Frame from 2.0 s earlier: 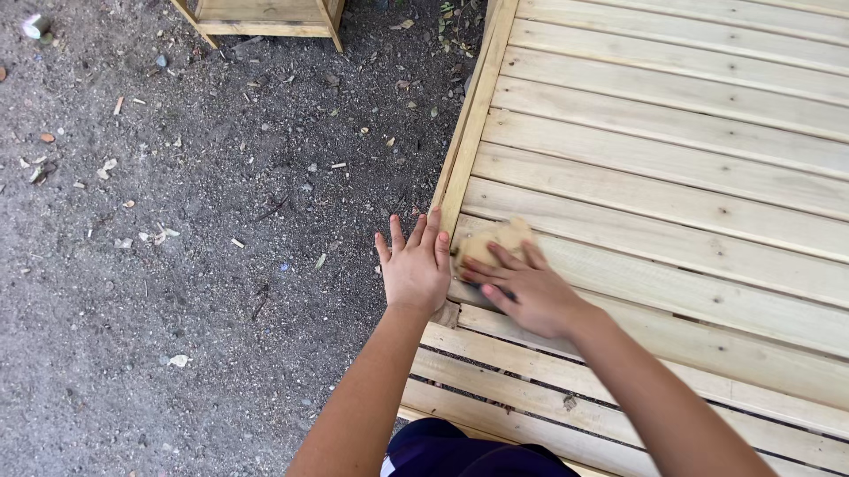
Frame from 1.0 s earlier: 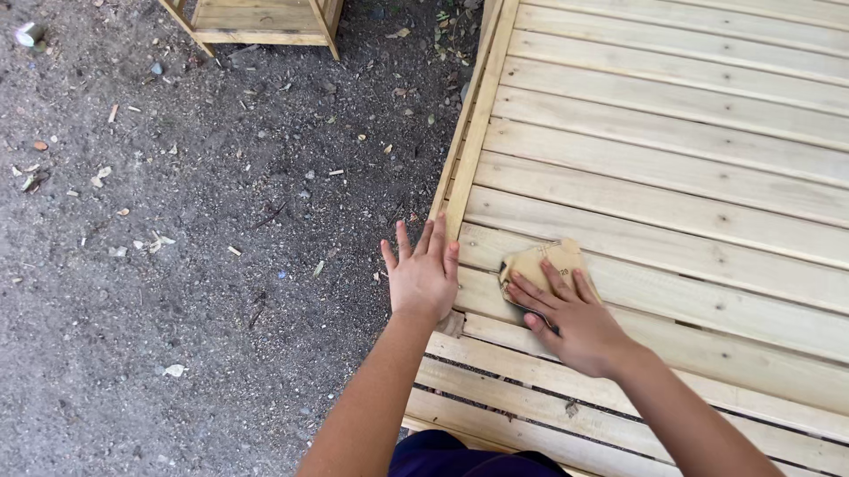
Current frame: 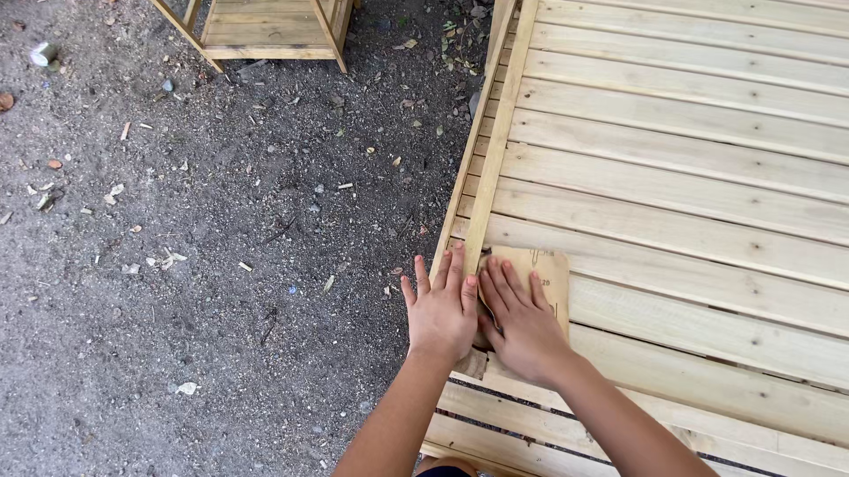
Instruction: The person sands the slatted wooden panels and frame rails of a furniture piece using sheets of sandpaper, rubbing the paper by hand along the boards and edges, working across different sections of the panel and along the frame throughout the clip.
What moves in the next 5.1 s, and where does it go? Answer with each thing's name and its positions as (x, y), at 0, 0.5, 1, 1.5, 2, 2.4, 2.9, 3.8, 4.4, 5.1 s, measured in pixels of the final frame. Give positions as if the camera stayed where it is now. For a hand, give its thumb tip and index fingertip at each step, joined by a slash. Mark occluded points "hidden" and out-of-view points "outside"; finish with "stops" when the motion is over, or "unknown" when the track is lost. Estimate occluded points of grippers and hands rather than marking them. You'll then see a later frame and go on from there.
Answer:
tan-backed sandpaper sheet: (528, 288) (521, 217) (537, 140) (523, 186) (516, 246) (538, 125) (525, 168) (538, 134) (533, 154) (533, 153)
left hand: (472, 279)/(457, 245) (469, 248)/(453, 218) (481, 198)/(460, 172) (478, 205)/(458, 178) (475, 211)/(455, 182) (479, 204)/(459, 177) (482, 188)/(461, 162) (486, 187)/(466, 161) (483, 187)/(466, 162) (474, 188)/(462, 163)
right hand: (477, 312)/(482, 261) (474, 231)/(485, 186) (489, 147)/(500, 112) (480, 206)/(487, 164) (472, 273)/(474, 224) (492, 131)/(503, 98) (483, 182)/(495, 139) (493, 146)/(505, 108) (488, 166)/(496, 125) (487, 163)/(497, 125)

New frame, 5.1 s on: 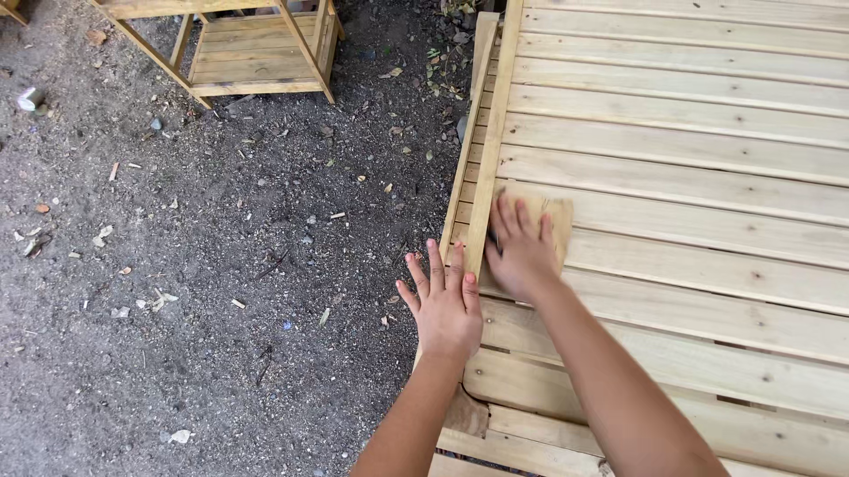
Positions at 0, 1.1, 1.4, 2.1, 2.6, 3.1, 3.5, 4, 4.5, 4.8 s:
tan-backed sandpaper sheet: (532, 229) (518, 347) (529, 215) (527, 216) (519, 300) (532, 166) (533, 156) (528, 226) (541, 95) (532, 227)
left hand: (470, 274)/(455, 243) (454, 277)/(435, 247) (455, 273)/(435, 244) (458, 275)/(439, 246) (472, 254)/(454, 222) (484, 199)/(467, 174) (488, 176)/(471, 151) (488, 169)/(470, 144) stops
right hand: (482, 241)/(492, 198) (478, 386)/(474, 333) (479, 227)/(486, 182) (475, 224)/(486, 179) (477, 333)/(476, 284) (487, 182)/(493, 140) (491, 170)/(497, 131) (485, 253)/(488, 212) (496, 103)/(504, 66) (491, 258)/(491, 220)

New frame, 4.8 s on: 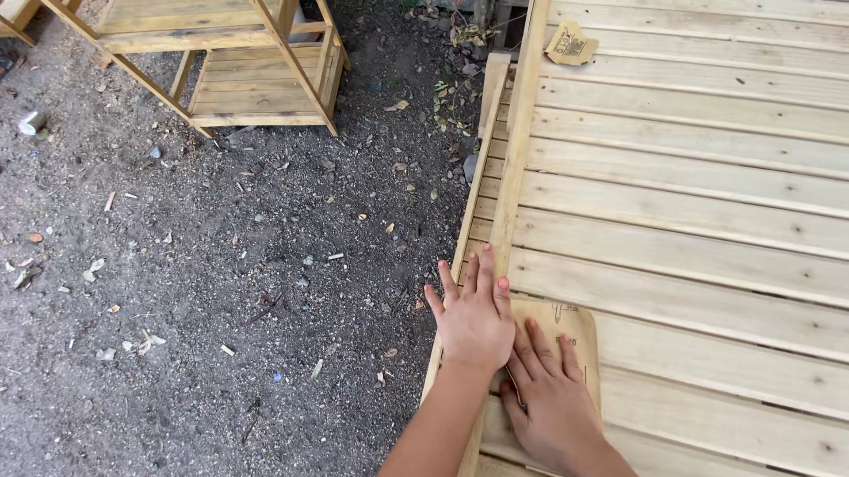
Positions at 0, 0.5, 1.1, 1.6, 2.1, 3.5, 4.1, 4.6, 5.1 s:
tan-backed sandpaper sheet: (553, 351) (565, 211) (570, 176) (560, 316) (559, 285) (568, 199) (554, 344) outside outside
left hand: (504, 281)/(485, 243) (500, 280)/(484, 246) (502, 279)/(487, 245) (504, 284)/(489, 247) (504, 285)/(485, 247) (503, 285)/(488, 251) (491, 362)/(480, 320) (482, 427)/(471, 375) (470, 472)/(464, 416)
right hand: (503, 386)/(504, 335) (513, 220)/(520, 171) (516, 179)/(527, 141) (511, 338)/(512, 286) (521, 307)/(512, 250) (517, 203)/(527, 155) (502, 354)/(512, 300) outside/(480, 464) outside

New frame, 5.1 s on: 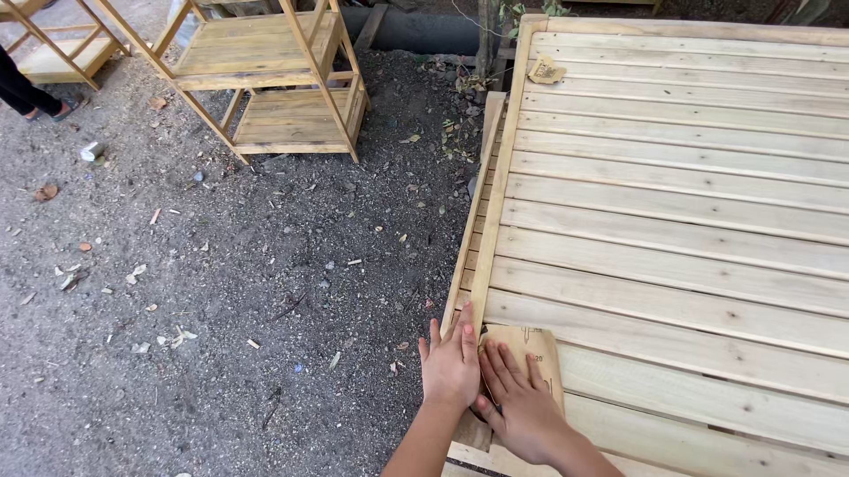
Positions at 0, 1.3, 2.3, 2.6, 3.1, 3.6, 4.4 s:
tan-backed sandpaper sheet: (521, 364) (526, 331) (526, 391) (523, 355) (525, 346) stops
right hand: (477, 396)/(482, 349) (485, 359)/(483, 318) (503, 426)/(488, 392) (490, 388)/(485, 345) (485, 375)/(485, 329) (485, 363)/(487, 323) (483, 357)/(487, 315)

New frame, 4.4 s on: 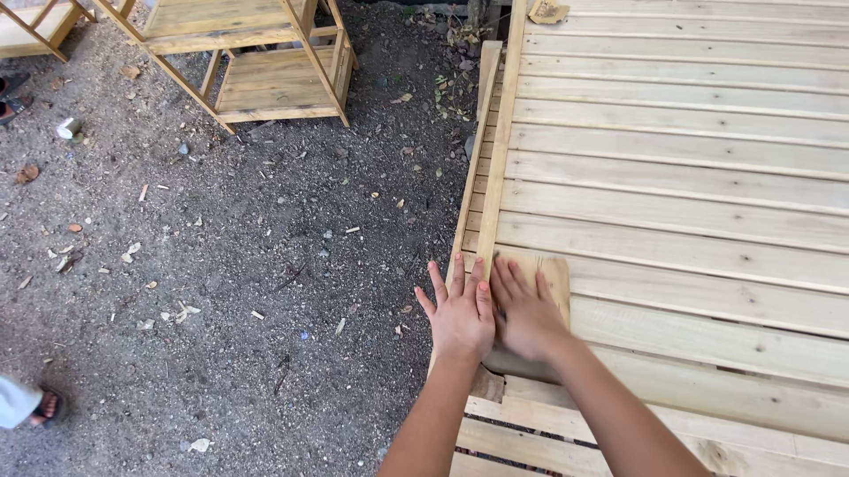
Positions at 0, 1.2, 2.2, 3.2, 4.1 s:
tan-backed sandpaper sheet: (532, 290) (534, 325) (537, 293) (542, 185) (548, 99)
left hand: (484, 284)/(477, 259) (485, 284)/(481, 260) (491, 285)/(483, 258) (501, 226)/(493, 203) (509, 156)/(503, 140)
right hand: (490, 309)/(493, 269) (491, 347)/(490, 297) (497, 310)/(495, 269) (497, 188)/(506, 163) (506, 90)/(514, 76)

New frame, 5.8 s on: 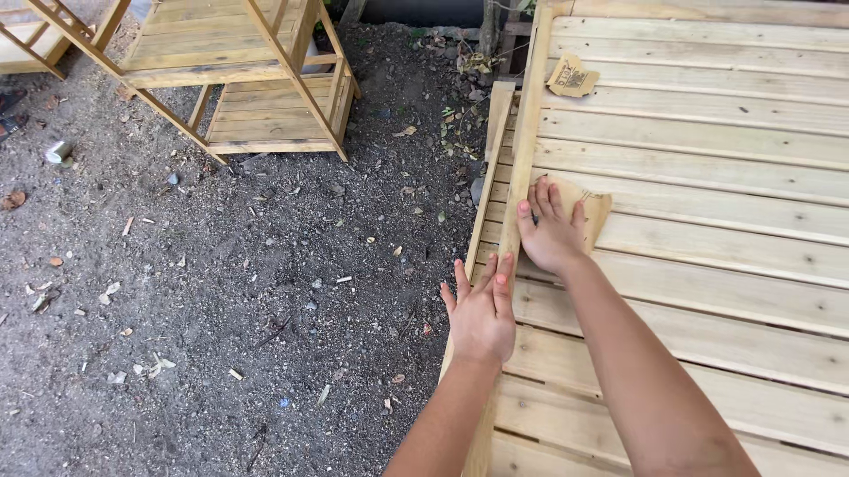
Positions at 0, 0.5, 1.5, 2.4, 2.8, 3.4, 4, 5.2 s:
tan-backed sandpaper sheet: (570, 212) (558, 382) outside outside outside outside outside outside
left hand: (504, 275)/(510, 252) (505, 342)/(499, 302) outside outside outside outside outside outside
right hand: (512, 197)/(529, 173) (501, 403)/(501, 348) outside outside outside outside outside outside

